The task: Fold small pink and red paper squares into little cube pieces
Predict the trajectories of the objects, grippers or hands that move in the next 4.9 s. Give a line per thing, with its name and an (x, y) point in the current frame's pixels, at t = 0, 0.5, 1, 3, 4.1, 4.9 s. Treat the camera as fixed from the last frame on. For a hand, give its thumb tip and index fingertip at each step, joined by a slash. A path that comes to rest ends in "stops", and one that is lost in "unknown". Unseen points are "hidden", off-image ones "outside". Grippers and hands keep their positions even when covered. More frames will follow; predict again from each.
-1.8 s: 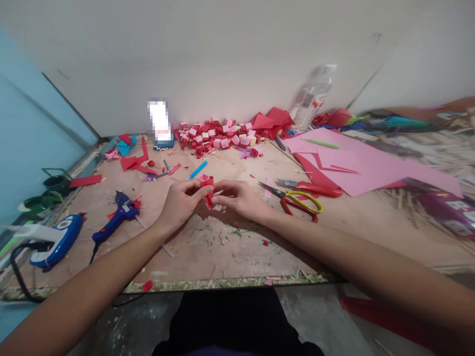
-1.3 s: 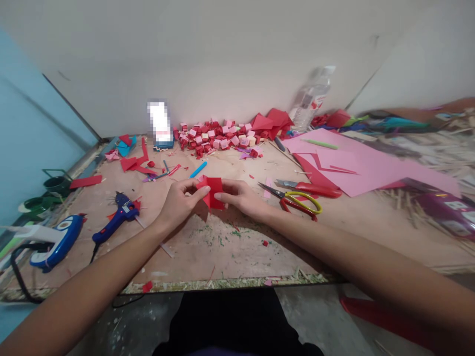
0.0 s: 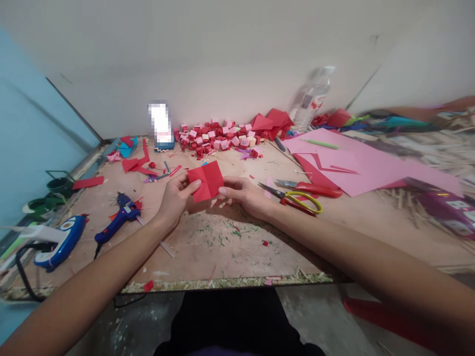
red folded paper square: (206, 181) (212, 190) (209, 191) (208, 191) (210, 184) (205, 181)
left hand: (204, 181)/(203, 177) (215, 191)/(211, 188) (216, 194)/(211, 197) (214, 191)/(209, 199) (214, 187)/(208, 187) (210, 185)/(204, 176)
right hand: (215, 191)/(209, 188) (212, 194)/(216, 200) (211, 200)/(213, 202) (210, 199)/(214, 210) (210, 197)/(215, 208) (222, 183)/(220, 196)

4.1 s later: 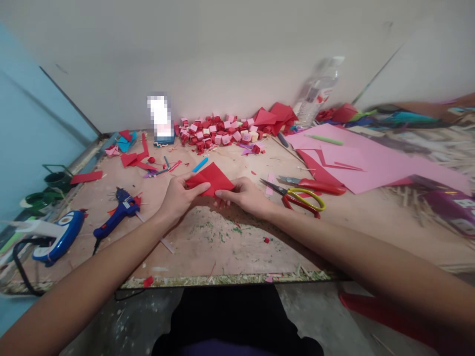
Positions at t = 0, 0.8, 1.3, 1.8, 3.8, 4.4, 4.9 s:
left hand: (215, 183)/(209, 183) (212, 181)/(205, 171) (219, 184)/(211, 180) (221, 191)/(218, 184) (215, 186)/(211, 194) (219, 190)/(213, 198) (219, 194)/(212, 201)
right hand: (211, 193)/(216, 204) (224, 179)/(221, 192) (216, 181)/(218, 194) (213, 187)/(222, 199) (212, 191)/(216, 201) (216, 186)/(221, 196) (219, 185)/(224, 193)

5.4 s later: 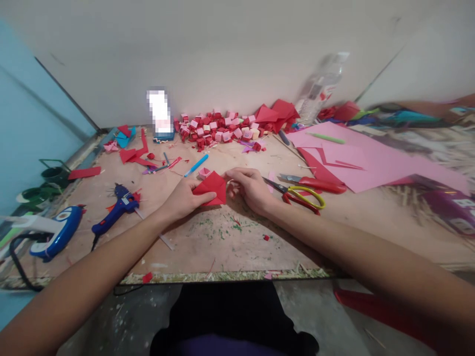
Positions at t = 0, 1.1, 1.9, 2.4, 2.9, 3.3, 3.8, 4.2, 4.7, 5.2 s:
red folded paper square: (212, 188) (211, 173) (211, 176) (211, 175) (212, 175) (211, 175) (207, 174) (207, 173) (205, 173) (210, 178)
left hand: (217, 194)/(211, 201) (217, 185)/(209, 188) (220, 188)/(217, 191) (219, 186)/(215, 190) (219, 187)/(215, 190) (218, 188)/(214, 192) (216, 181)/(210, 187) (214, 182)/(211, 185) (214, 181)/(208, 189) (216, 186)/(211, 194)
right hand: (222, 173)/(224, 184) (227, 168)/(221, 181) (212, 186)/(220, 192) (211, 190)/(217, 197) (216, 181)/(219, 192) (214, 181)/(219, 194) (215, 185)/(216, 194) (214, 186)/(219, 196) stops

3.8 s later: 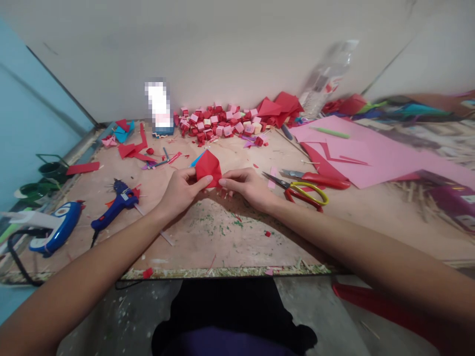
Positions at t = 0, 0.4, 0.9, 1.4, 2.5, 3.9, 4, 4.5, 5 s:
red folded paper square: (209, 169) (208, 169) (206, 168) (211, 173) (214, 180) (214, 189) (214, 190) (213, 194) (211, 193)

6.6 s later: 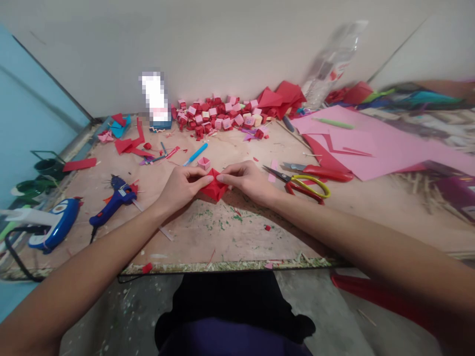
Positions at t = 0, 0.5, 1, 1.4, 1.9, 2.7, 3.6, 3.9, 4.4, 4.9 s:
red folded paper square: (215, 185) (214, 185) (218, 190) (214, 185) (215, 189) (216, 193) (214, 189) (211, 175) (209, 181) (209, 182)
left hand: (215, 178)/(215, 183) (215, 180)/(215, 184) (217, 186)/(218, 191) (213, 182)/(214, 186) (216, 183)/(215, 189) (216, 187)/(215, 193) (214, 183)/(214, 188) (210, 170)/(207, 175) (216, 173)/(212, 178) unknown

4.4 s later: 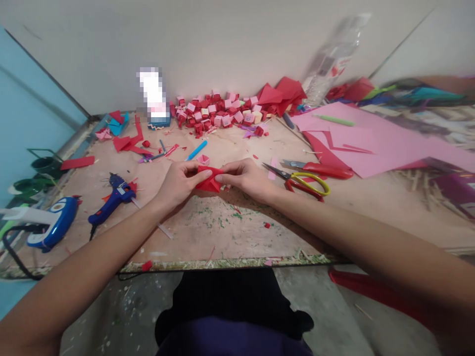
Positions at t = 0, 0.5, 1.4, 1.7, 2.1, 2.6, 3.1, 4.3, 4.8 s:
red folded paper square: (209, 179) (209, 180) (208, 189) (209, 190) (207, 192) (204, 190) (206, 193) (208, 189) (208, 187)

